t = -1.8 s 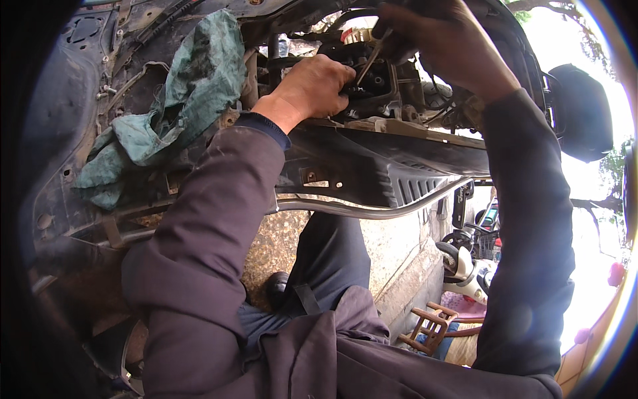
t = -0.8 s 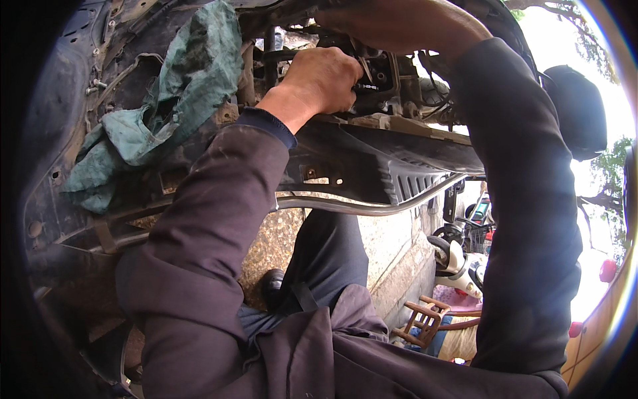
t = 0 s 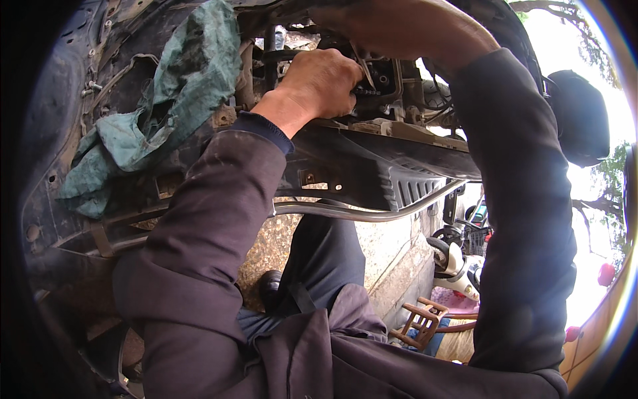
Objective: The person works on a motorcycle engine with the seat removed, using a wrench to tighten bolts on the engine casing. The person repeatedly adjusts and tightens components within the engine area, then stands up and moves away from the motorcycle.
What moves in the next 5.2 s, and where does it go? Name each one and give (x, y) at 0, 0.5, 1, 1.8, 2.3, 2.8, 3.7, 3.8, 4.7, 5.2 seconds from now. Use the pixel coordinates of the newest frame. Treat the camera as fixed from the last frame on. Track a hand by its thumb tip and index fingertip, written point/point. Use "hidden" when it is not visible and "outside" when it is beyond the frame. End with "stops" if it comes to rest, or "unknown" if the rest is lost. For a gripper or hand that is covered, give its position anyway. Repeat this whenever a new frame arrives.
long screwdriver with dark handle: (359, 55) (367, 74) (425, 63) (457, 95) (475, 115) (483, 136) (457, 187) (458, 187) (485, 130) (488, 103)
left hand: (345, 95)/(344, 86) (345, 94)/(347, 82) (343, 89)/(343, 76) (339, 89)/(337, 80) (337, 90)/(333, 80) (335, 87)/(333, 75) (336, 86)/(341, 59) (336, 84)/(346, 52) (345, 84)/(358, 48) (351, 85)/(362, 50)
right hand: (327, 25)/(332, 27) (342, 38)/(347, 40) (439, 17)/(428, 27) (499, 109)/(475, 104) (472, 106)/(457, 108) (434, 125)/(429, 124) (427, 151)/(422, 153) (428, 151)/(423, 153) (491, 131)/(488, 113) (494, 107)/(483, 90)

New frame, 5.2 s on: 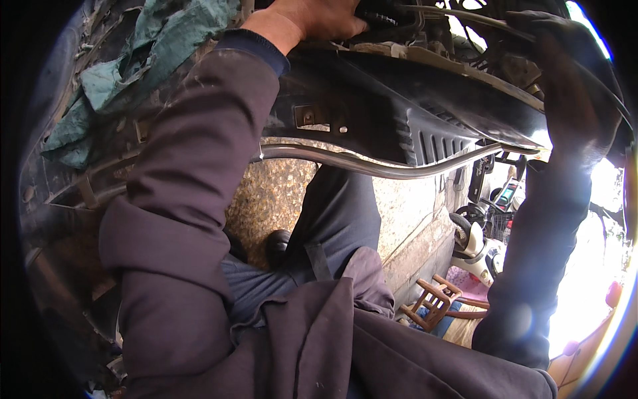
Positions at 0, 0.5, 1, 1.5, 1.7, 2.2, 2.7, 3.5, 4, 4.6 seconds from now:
long screwdriver with dark handle: (528, 37) (526, 8) (525, 13) (524, 14) (521, 5) (531, 81) (526, 107) (528, 120) (533, 127) (546, 139)
left hand: (364, 21)/outside (363, 19)/outside (364, 19)/outside (364, 19)/outside (364, 21)/outside (355, 21)/outside (345, 26)/(346, 13) (352, 23)/(346, 10) (352, 23)/(347, 2) (359, 24)/outside
right hand: (537, 43)/(521, 21) outside outside outside/(501, 5) outside (464, 51)/(458, 39) (458, 61)/(450, 54) (467, 71)/(463, 59) (476, 75)/(468, 64) (503, 95)/(495, 78)

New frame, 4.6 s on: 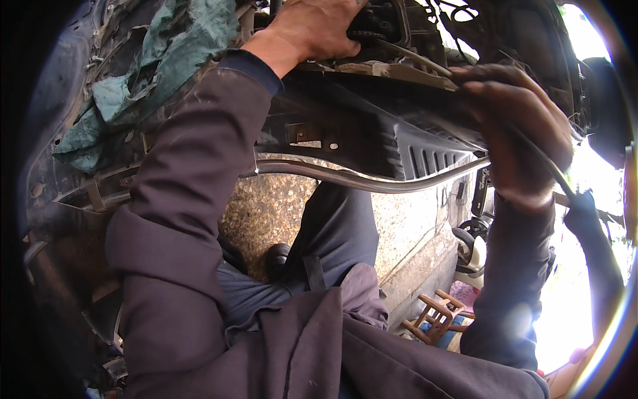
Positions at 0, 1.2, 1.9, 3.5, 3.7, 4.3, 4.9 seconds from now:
long screwdriver with dark handle: (528, 145) (446, 166) (453, 168) (450, 190) (431, 215) (272, 234) (122, 119)
left hand: (351, 43)/(350, 8) (300, 40)/(300, 8) (265, 84)/(254, 69) (315, 193)/(308, 163) (315, 201)/(319, 157) (220, 201)/(206, 188) (96, 142)/(83, 134)
right hand: (483, 105)/(473, 88) (411, 162)/(404, 156) (407, 167)/(400, 162) (377, 158)/(372, 153) (361, 177)/(355, 169) (312, 228)/(309, 177) (331, 156)/(335, 138)

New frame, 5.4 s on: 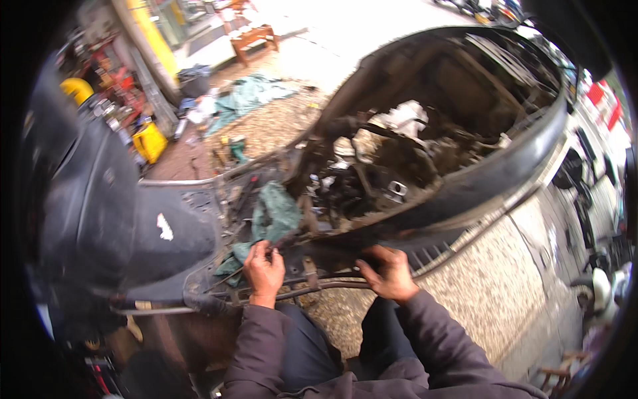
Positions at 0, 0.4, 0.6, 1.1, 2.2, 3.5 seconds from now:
left hand: (274, 250)/(269, 244) (324, 239)/(320, 234) (366, 241)/(360, 232) (548, 205)/(543, 198) (561, 162)/(553, 162) (531, 106)/(530, 110)
right hand: (359, 263)/(362, 255) (367, 316)/(368, 306) (457, 354)/(455, 344) unknown

